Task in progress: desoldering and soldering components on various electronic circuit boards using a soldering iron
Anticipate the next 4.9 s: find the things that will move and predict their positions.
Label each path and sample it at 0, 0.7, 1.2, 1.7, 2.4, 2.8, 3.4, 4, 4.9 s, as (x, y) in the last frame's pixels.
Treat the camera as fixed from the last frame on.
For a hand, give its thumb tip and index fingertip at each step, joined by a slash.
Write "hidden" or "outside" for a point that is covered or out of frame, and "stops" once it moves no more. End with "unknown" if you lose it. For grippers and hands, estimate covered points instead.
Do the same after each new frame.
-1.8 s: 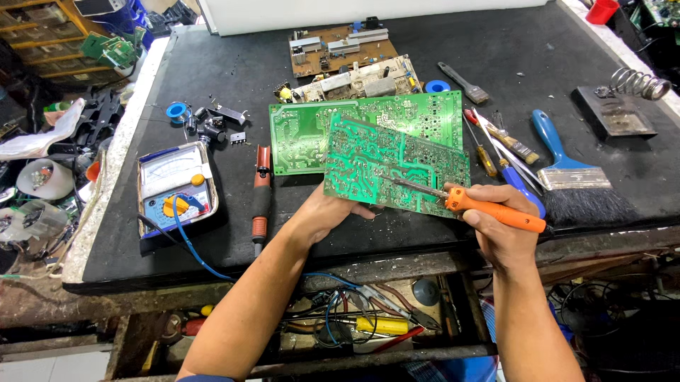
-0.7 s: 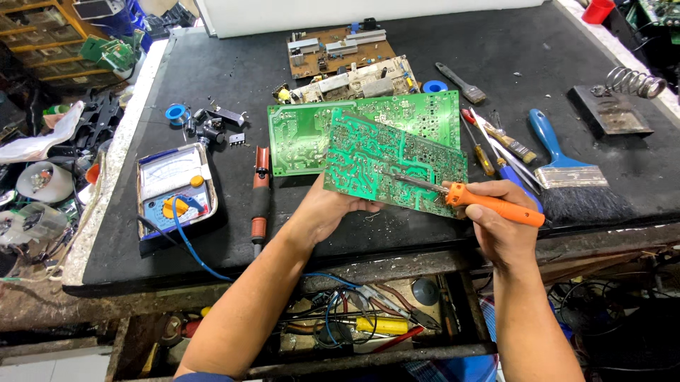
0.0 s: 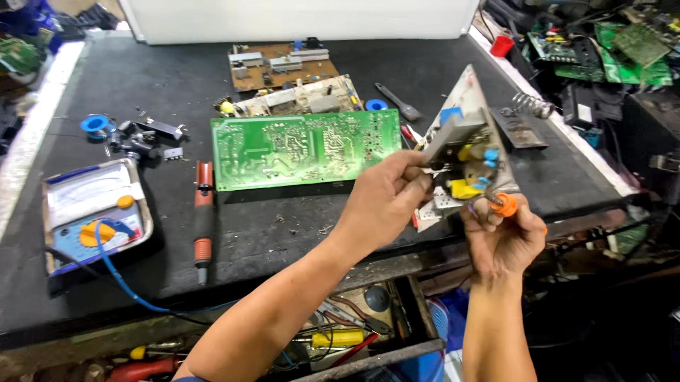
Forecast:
orange-handled soldering iron: (504, 204) (526, 212) (521, 210) (513, 209) (481, 177) (470, 188) (487, 181) (426, 151) (352, 179)
circuit board with green underside and beige component side: (465, 149) (497, 155) (485, 153) (473, 151) (433, 149) (429, 152) (451, 143) (387, 159) (355, 167)
left hand: (422, 180)/(431, 162) (458, 181)/(465, 180) (464, 184)/(462, 186) (449, 186)/(447, 189) (414, 186)/(412, 183) (419, 187)/(413, 197) (315, 217)/(317, 205) (272, 207)/(279, 199) (326, 213)/(328, 198)
right hand: (524, 211)/(513, 215) (545, 215)/(529, 212) (541, 218)/(529, 222) (531, 220)/(524, 226) (427, 207)/(484, 172) (425, 199)/(472, 169) (451, 186)/(493, 160) (404, 158)/(414, 128) (333, 207)/(338, 182)

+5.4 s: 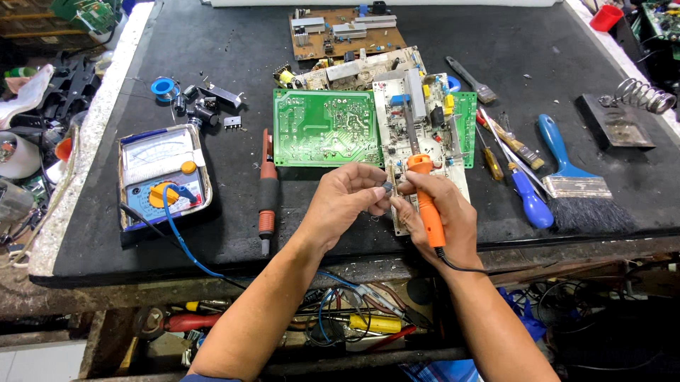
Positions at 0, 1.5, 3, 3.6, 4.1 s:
orange-handled soldering iron: (421, 170) (518, 159) (424, 221) (458, 215) (447, 214)
circuit board with green underside and beige component side: (422, 149) (422, 149) (409, 150) (401, 163) (400, 162)
left hand: (383, 192)/(385, 177) (231, 112)/(229, 93) (372, 149)/(372, 138) (308, 125)/(361, 127) (296, 131)/(360, 130)
right hand: (395, 197)/(408, 175) (480, 177)/(506, 162) (417, 245)/(408, 240) (460, 228)/(469, 218) (445, 224)/(461, 216)

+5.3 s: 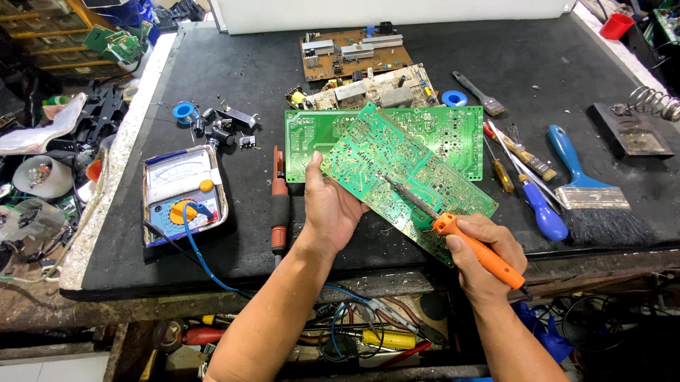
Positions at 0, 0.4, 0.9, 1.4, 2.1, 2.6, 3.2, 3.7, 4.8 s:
left hand: (318, 158)/(358, 151) (318, 155)/(359, 149) (315, 155)/(359, 146) (316, 155)/(359, 148) (316, 156)/(358, 149) (317, 155)/(361, 149) (317, 150)/(369, 143) (316, 150)/(368, 141) (318, 152)/(372, 151)

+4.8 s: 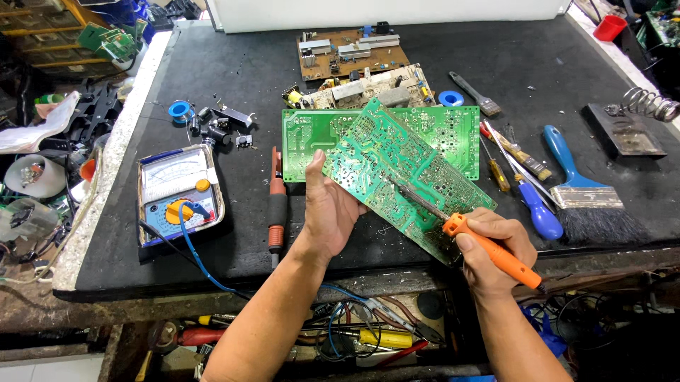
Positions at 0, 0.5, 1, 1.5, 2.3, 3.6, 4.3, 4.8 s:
orange-handled soldering iron: (460, 228) (456, 231) (458, 231) (458, 230) (458, 230) (461, 220) (454, 224) (442, 235)
left hand: (315, 151)/(370, 151) (318, 152)/(370, 152) (317, 151)/(373, 151) (318, 150)/(372, 151) (320, 145)/(364, 141) (321, 156)/(351, 152) stops
right hand: (460, 232)/(475, 227) (456, 237)/(471, 234) (457, 237)/(472, 232) (459, 238)/(472, 232) (458, 237)/(473, 232) (465, 227)/(475, 217) (455, 234)/(472, 223) (433, 244)/(448, 237)

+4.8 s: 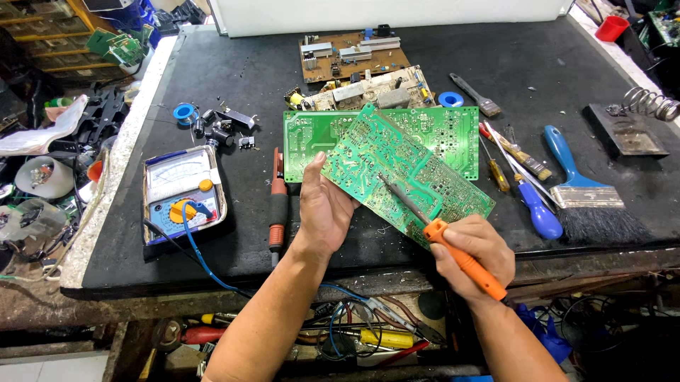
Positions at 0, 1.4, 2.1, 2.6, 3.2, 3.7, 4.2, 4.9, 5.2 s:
orange-handled soldering iron: (440, 233) (431, 239) (432, 239) (432, 237) (432, 236) (453, 218) (466, 204) (469, 197) (471, 194)
left hand: (322, 160)/(351, 153) (322, 158)/(353, 150) (322, 160)/(351, 153) (319, 166)/(350, 159) (321, 159)/(355, 151) (320, 161)/(353, 152) (321, 164)/(351, 156) (324, 170)/(348, 161) (321, 162)/(342, 171)
right hand: (431, 243)/(445, 235) (422, 248)/(429, 242) (423, 248)/(431, 241) (423, 245)/(428, 238) (424, 244)/(429, 239) (450, 228)/(465, 217) (469, 208)/(477, 196) (480, 199)/(479, 189) (478, 195)/(474, 191)

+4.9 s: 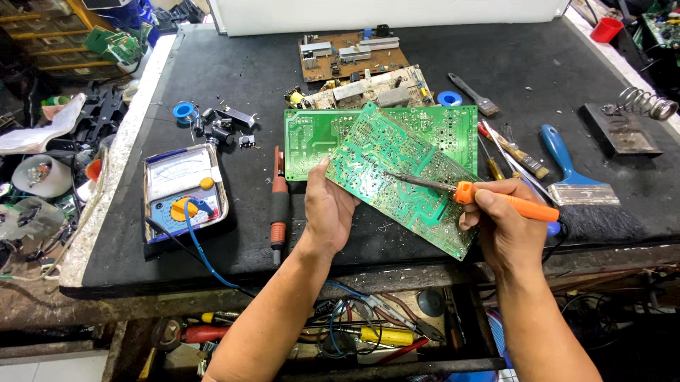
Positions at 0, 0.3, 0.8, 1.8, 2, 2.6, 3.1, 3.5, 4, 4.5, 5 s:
orange-handled soldering iron: (470, 194) (471, 191) (475, 184) (471, 156) (470, 147) (442, 119) (425, 129) (447, 215) (451, 229) stops
right hand: (480, 196)/(479, 186) (479, 192)/(474, 188) (479, 180)/(475, 180) (467, 159)/(473, 147) (468, 155)/(470, 140) (447, 127)/(430, 120) (421, 143)/(412, 141) (442, 239)/(440, 215) (446, 244)/(456, 229) (446, 242)/(458, 227) (448, 241)/(462, 226)

